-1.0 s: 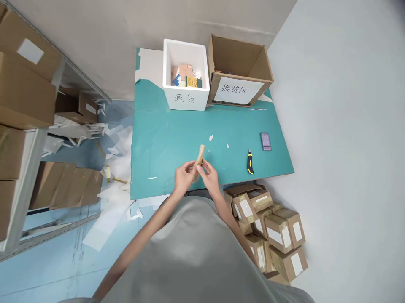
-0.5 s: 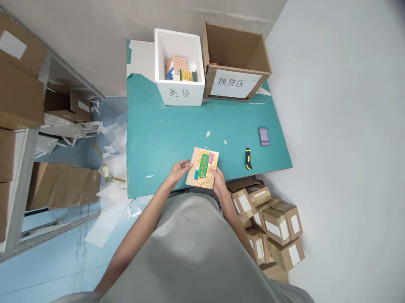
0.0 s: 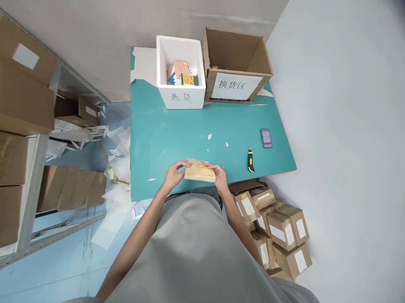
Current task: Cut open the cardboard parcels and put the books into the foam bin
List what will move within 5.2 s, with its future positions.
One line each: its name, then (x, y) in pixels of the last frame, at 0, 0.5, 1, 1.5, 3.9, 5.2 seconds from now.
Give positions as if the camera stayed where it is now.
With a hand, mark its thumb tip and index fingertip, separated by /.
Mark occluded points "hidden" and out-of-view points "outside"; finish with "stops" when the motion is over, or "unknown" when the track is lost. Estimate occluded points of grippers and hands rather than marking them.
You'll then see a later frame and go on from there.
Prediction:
small orange book with green cover design: (200, 171) (195, 168) (197, 162) (193, 171) (224, 62) hidden
left hand: (190, 169)/(189, 167) (184, 163)/(185, 162) (184, 159)/(185, 163) (184, 166)/(184, 167) (183, 172)/(183, 168) (185, 176)/(182, 171)
right hand: (208, 171)/(209, 169) (209, 167)/(207, 166) (206, 163)/(204, 166) (204, 169)/(201, 169) (209, 169)/(212, 169) (210, 174)/(212, 171)

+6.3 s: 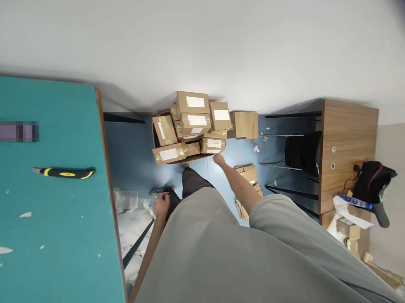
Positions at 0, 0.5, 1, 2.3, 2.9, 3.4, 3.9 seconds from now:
large taped cardboard parcel: (238, 125) (238, 125) (238, 125) (238, 123) (257, 143) (295, 130) (203, 202)
left hand: (166, 196)/(169, 195) (177, 188)/(176, 189) (213, 192)/(214, 191) (237, 139)/(234, 136) (251, 145)/(245, 139) (288, 159)/(277, 147) (233, 251)/(198, 251)
right hand: (208, 160)/(211, 158) (234, 191)/(235, 191) unknown

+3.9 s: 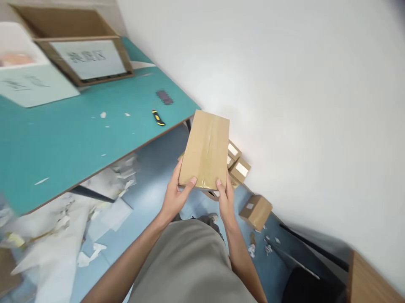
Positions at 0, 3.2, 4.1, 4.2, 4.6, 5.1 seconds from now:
large taped cardboard parcel: (206, 150) hidden hidden (78, 141) stops
large taped cardboard parcel: (256, 212) (247, 214) (257, 212) (252, 200) (200, 142) (133, 139)
right hand: (220, 181)/(224, 166) (264, 229)/(263, 229) (287, 232)/(290, 231) (279, 224)/(285, 223) (218, 167)/(222, 160) (155, 137)/(152, 135)

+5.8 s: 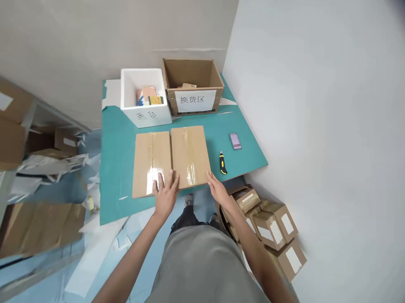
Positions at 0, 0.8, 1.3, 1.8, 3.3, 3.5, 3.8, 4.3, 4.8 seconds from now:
large taped cardboard parcel: (152, 162) (152, 162) (152, 162) (152, 162) (152, 162) (152, 162) (152, 162) (153, 136) (152, 131)
large taped cardboard parcel: (190, 156) (166, 148) (166, 148) (166, 148) (166, 148) (166, 148) (166, 148) (199, 120) (189, 126)
small cardboard parcel with white labels: (292, 259) (292, 259) (292, 259) (290, 257) (181, 143) (172, 142) (179, 146) (181, 123) (175, 119)
left hand: (178, 189)/(180, 175) (213, 200)/(219, 179) (277, 255)/(275, 248) (287, 275)/(284, 266) (176, 180)/(177, 179) (166, 181)/(170, 179) (146, 181)/(121, 173) (151, 157)/(136, 148) (174, 152)/(164, 139)
right hand: (210, 183)/(207, 172) (259, 255)/(257, 251) (300, 285)/(300, 286) unknown

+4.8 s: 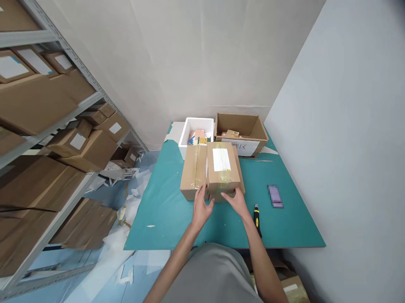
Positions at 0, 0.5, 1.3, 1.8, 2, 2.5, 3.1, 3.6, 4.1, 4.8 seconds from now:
small cardboard parcel with white labels: (222, 169) (211, 213) (205, 245) (207, 241) (209, 239) (210, 234) (211, 233) (210, 235) stops
left hand: (213, 199)/(207, 183) (220, 262)/(225, 245) (196, 266)/(200, 250) (192, 267)/(195, 247) (192, 265)/(195, 246) (189, 261)/(184, 242) (190, 239)/(187, 238) (193, 256)/(191, 241) (186, 244)/(189, 245) (192, 267)/(193, 258)
right hand: (223, 192)/(227, 184) (239, 226)/(233, 217) (232, 260)/(231, 244) (221, 244)/(218, 231) (221, 233)/(219, 222) (237, 258)/(233, 245) (232, 233)/(231, 232) (229, 251)/(228, 239) (234, 238)/(232, 244) (232, 254)/(231, 248)

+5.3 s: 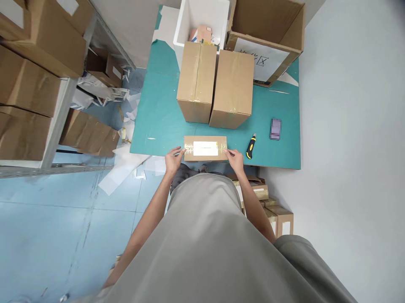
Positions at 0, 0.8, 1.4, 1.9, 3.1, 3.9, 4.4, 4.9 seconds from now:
small cardboard parcel with white labels: (206, 148) (205, 147) (204, 147) (200, 145) (204, 144) (169, 140) (185, 140) (190, 138)
left hand: (184, 149)/(185, 150) (187, 149)/(186, 151) (186, 163)/(185, 159) (179, 143)/(179, 144) (190, 144)/(187, 142) unknown
right hand: (226, 150)/(225, 152) (226, 150)/(224, 153) (222, 161)/(221, 161) (220, 143)/(220, 148) (225, 145)/(224, 148) (140, 153)/(143, 145) (200, 137)/(202, 140) (207, 149)/(211, 151)

